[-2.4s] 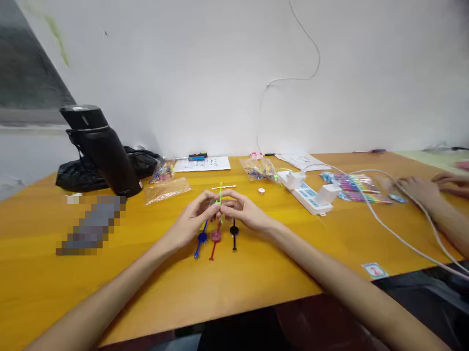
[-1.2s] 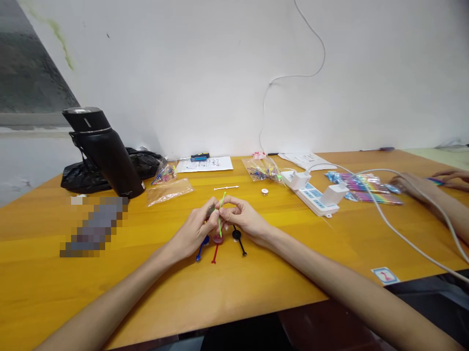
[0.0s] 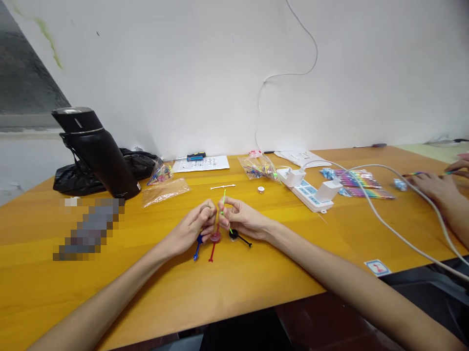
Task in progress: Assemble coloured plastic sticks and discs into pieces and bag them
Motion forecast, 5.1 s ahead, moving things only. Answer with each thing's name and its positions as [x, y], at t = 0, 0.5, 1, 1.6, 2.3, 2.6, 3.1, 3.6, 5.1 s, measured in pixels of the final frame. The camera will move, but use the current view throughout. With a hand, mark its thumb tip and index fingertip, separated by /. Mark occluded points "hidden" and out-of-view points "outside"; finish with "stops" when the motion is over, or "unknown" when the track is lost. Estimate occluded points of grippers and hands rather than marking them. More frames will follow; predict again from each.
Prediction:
green plastic arrow stick: [224, 208] [214, 200] [214, 201] [215, 192] [223, 188] stops
green plastic disc: [210, 207] hidden hidden hidden hidden [201, 198] [207, 204] [218, 196] hidden
yellow plastic arrow stick: [200, 227] [200, 227] [200, 227] [200, 227] [200, 227] [200, 227] [200, 227] [200, 227] [208, 206]
yellow plastic disc: hidden [200, 227] [200, 227] [200, 227] [200, 227] [200, 227] [200, 227] [200, 227] [206, 201]
left hand: [214, 208]/[214, 221] [207, 202]/[204, 202] [208, 198]/[207, 207] [201, 193]/[203, 198] [201, 194]/[196, 195] [201, 191]/[199, 200] [204, 195]/[206, 206] [202, 195]/[206, 203] [206, 196]/[202, 199]
right hand: [223, 213]/[221, 211] [223, 200]/[218, 200] [223, 201]/[219, 201] [230, 191]/[229, 191] [234, 186]/[233, 186] [234, 187]/[232, 182] [213, 208]/[207, 197] [217, 201]/[216, 193] [234, 187]/[229, 184]

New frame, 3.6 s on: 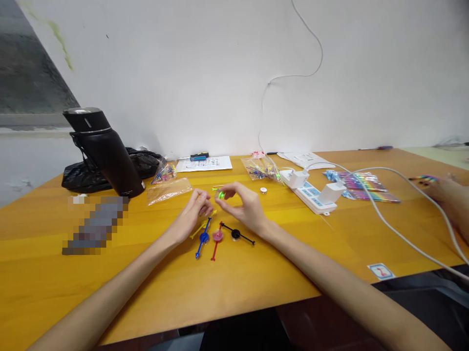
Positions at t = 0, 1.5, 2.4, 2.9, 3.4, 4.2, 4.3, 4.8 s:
green plastic disc: [221, 196] hidden [255, 189] stops
yellow plastic arrow stick: [203, 224] [211, 205] [216, 200] [218, 202] [217, 205] [212, 199] [213, 199] [215, 191]
yellow plastic disc: [204, 224] [209, 200] [215, 199] [217, 202] [216, 206] [200, 204] [199, 205] hidden
left hand: [206, 194]/[209, 203] [209, 196]/[205, 199] [216, 204]/[210, 198] [217, 205]/[219, 201] [220, 210]/[218, 210] [212, 202]/[212, 204] [212, 202]/[212, 205] [204, 194]/[202, 199]
right hand: [220, 201]/[220, 193] [237, 188]/[232, 185] [217, 205]/[215, 196] [220, 209]/[217, 199] [217, 207]/[217, 207] [221, 201]/[213, 199] [222, 200]/[215, 197] [229, 189]/[227, 193]

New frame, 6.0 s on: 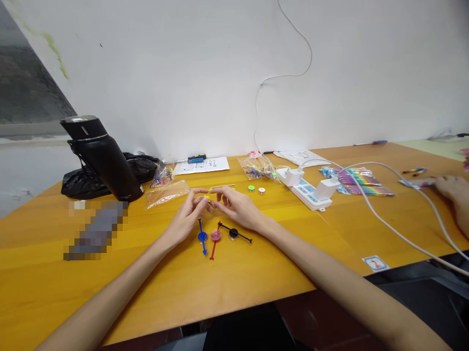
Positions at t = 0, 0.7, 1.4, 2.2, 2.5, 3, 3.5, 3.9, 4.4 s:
yellow plastic disc: [207, 198] [217, 207] [253, 171] hidden hidden hidden [257, 185] stops
blue plastic arrow stick: [202, 238] [202, 238] [202, 238] [202, 238] [205, 239] [203, 229] [199, 218] [206, 195] [210, 200]
blue plastic disc: [202, 237] [202, 237] [202, 237] [202, 237] [202, 237] [199, 229] [196, 219] [208, 197] [210, 201]
left hand: [208, 200]/[210, 194] [211, 205]/[218, 199] [209, 210]/[215, 212] [211, 209]/[217, 210] [213, 212]/[219, 213] [209, 205]/[211, 202] [203, 195]/[202, 193] [206, 197]/[207, 193] [209, 200]/[213, 196]
right hand: [218, 203]/[212, 194] [215, 216]/[217, 209] [254, 177]/[253, 170] [255, 182]/[259, 178] [249, 179]/[247, 181] [241, 185]/[238, 187] [207, 218]/[211, 225] [220, 193]/[219, 203] [216, 204]/[206, 195]

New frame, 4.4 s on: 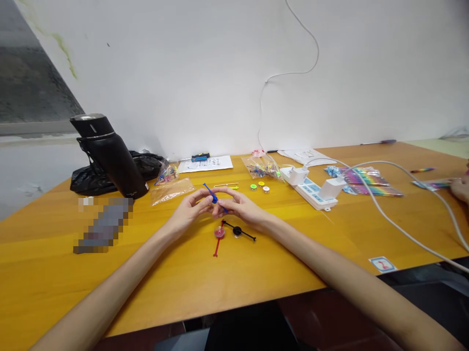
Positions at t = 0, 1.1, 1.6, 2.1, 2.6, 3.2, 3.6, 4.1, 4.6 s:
blue plastic arrow stick: [214, 198] [219, 200] [216, 197] [214, 195] [217, 184] [223, 190] stops
blue plastic disc: [214, 199] [217, 205] [210, 205] [192, 201] [188, 200] [202, 202] [213, 202] [240, 184] [270, 163]
left hand: [213, 198]/[217, 195] [220, 206]/[217, 207] [214, 206]/[216, 203] [210, 194]/[205, 199] [196, 184]/[196, 189] [205, 206]/[205, 193] [217, 204]/[219, 195] [215, 207]/[219, 200] [222, 227]/[229, 215]
right hand: [220, 202]/[210, 193] [220, 200]/[218, 206] [220, 198]/[217, 203] [226, 191]/[223, 194] [232, 183]/[233, 190] [236, 188]/[234, 187] [218, 209]/[210, 197] [235, 187]/[242, 185] [265, 164]/[271, 162]

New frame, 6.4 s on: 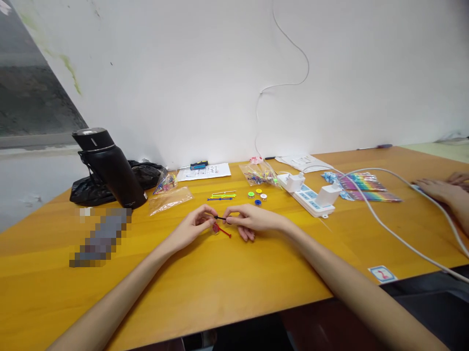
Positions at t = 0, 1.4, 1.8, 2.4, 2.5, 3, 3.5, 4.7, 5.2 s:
black plastic arrow stick: [223, 218] [217, 217] [218, 218] [217, 228] [223, 221] [214, 207] [212, 204] [222, 176] [216, 185]
black plastic disc: hidden [216, 221] [217, 223] [214, 232] [210, 231] hidden hidden [195, 214] [196, 213]
red arrow spinner with disc: [216, 228] [216, 238] stops
left hand: [216, 219]/[217, 217] [219, 223]/[216, 228] [218, 227]/[218, 227] [219, 234]/[215, 240] [217, 231]/[214, 239] [209, 207]/[206, 211] [205, 202]/[201, 209] [204, 209]/[203, 206] [204, 210]/[204, 206]
right hand: [227, 220]/[225, 224] [219, 215]/[218, 221] [220, 218]/[219, 223] [223, 229]/[225, 235] [228, 220]/[231, 228] [222, 208]/[222, 207] [226, 200]/[225, 204] [243, 184]/[237, 183] [237, 190]/[232, 186]

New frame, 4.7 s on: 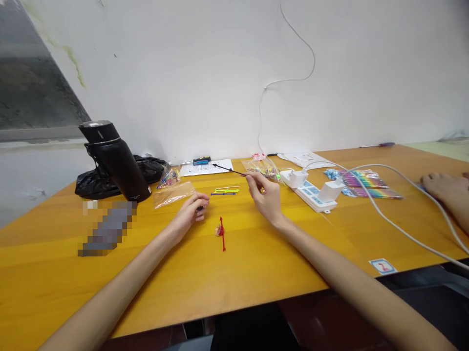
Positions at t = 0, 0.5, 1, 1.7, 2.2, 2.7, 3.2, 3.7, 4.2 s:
black plastic arrow stick: [229, 170] [223, 179] [224, 196] stops
black plastic disc: [200, 208] [201, 207] [207, 208] [213, 205] [219, 205] [231, 191] [245, 175] [246, 176] [247, 183]
left hand: [210, 203]/[208, 200] [209, 204]/[209, 201] [209, 212]/[214, 203] [213, 200]/[216, 205] [216, 201]/[220, 206] [209, 198]/[212, 201] [214, 205]/[218, 207] [218, 212]/[220, 210] [218, 213]/[220, 211]
right hand: [249, 179]/[242, 178] [243, 185]/[236, 182] [234, 196]/[235, 199] [223, 210]/[215, 199] [220, 213]/[215, 202] [231, 197]/[228, 189] [246, 180]/[242, 170] [247, 181]/[243, 173] [243, 183]/[250, 182]

